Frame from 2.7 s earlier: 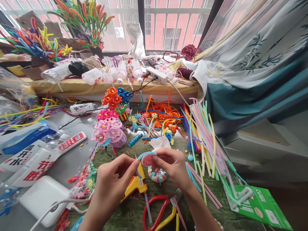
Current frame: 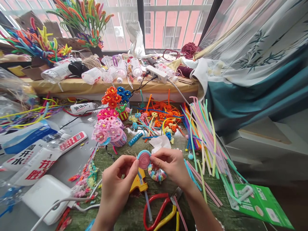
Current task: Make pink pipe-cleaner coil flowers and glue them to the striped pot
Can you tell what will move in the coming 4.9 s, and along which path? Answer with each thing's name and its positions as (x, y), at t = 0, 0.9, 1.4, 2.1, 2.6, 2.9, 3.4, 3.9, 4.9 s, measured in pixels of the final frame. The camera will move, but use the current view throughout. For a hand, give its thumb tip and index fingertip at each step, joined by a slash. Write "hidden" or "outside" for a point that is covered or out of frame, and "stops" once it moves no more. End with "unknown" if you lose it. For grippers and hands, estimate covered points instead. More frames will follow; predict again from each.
left hand: (140, 162)/(139, 165) (144, 163)/(141, 171) (144, 166)/(141, 171) (145, 165)/(143, 165) (143, 164)/(141, 165) (142, 165)/(141, 167) (142, 164)/(141, 166) (143, 161)/(140, 164) (144, 166)/(141, 167)

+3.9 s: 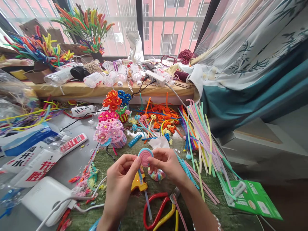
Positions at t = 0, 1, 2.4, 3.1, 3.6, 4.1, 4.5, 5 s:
left hand: (144, 159)/(141, 163) (145, 164)/(141, 166) (138, 182)/(145, 168) (138, 169)/(144, 169) (147, 161)/(143, 167) (146, 160)/(143, 167) (148, 160)/(144, 166) (149, 161)/(146, 163)
right hand: (147, 160)/(146, 161) (145, 161)/(148, 165) (156, 162)/(153, 152) (156, 158)/(150, 155) (149, 161)/(150, 159) (150, 158)/(153, 161) stops

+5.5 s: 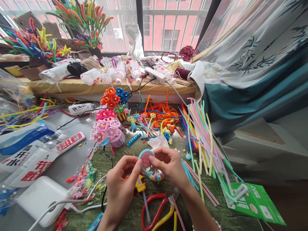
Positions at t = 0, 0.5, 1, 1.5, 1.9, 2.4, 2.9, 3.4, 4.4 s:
right hand: (147, 159)/(149, 160) (147, 159)/(146, 152) (147, 159)/(145, 153) (145, 162)/(143, 154) (145, 162)/(143, 155) (145, 163)/(143, 156) (145, 164)/(144, 156) (147, 159)/(147, 148) (143, 162)/(146, 161)

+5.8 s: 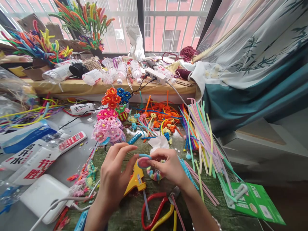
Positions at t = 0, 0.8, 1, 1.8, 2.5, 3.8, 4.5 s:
yellow hot glue gun: (137, 179) (136, 178) (121, 176) (119, 175) (115, 174) stops
left hand: (134, 154)/(136, 151) (122, 191)/(129, 178) (119, 185)/(120, 176) unknown

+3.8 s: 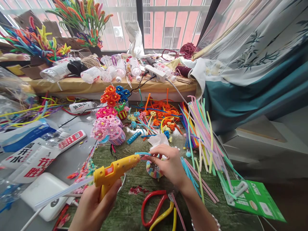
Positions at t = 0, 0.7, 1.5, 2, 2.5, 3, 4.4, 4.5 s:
yellow hot glue gun: (114, 172) (114, 172) (111, 172) (110, 172) (110, 172) (131, 180) (136, 180) (136, 180)
left hand: (122, 181)/(112, 201) (124, 181)/(114, 201) (122, 181)/(111, 201) (121, 180)/(111, 201) (121, 181)/(111, 201) (123, 193)/(124, 179) (136, 158)/(135, 162) (136, 157)/(135, 162)
right hand: (144, 156)/(147, 158) (144, 155)/(147, 159) (145, 154)/(147, 158) (146, 154)/(148, 157) (147, 153)/(149, 156) (149, 153)/(151, 154) (144, 164)/(146, 162) (145, 163)/(147, 162)

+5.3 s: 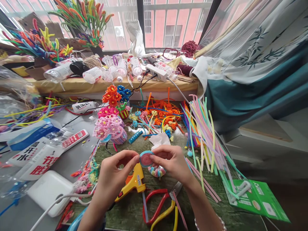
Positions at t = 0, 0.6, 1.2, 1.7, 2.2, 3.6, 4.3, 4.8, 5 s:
pink and blue pipe-cleaner coil: (147, 158) (147, 156) (145, 158) (146, 159) (146, 159) (146, 156) (144, 154) stops
left hand: (140, 158)/(140, 160) (142, 157)/(140, 156) (141, 155)/(138, 155) (143, 156)/(140, 156) (142, 156)/(141, 157) (145, 151)/(143, 152) (141, 150)/(139, 150) stops
right hand: (148, 159)/(149, 157) (148, 157)/(149, 156) (148, 159)/(148, 161) (147, 157)/(148, 161) (146, 160)/(147, 162) (146, 157)/(147, 161) (145, 165)/(147, 160) stops

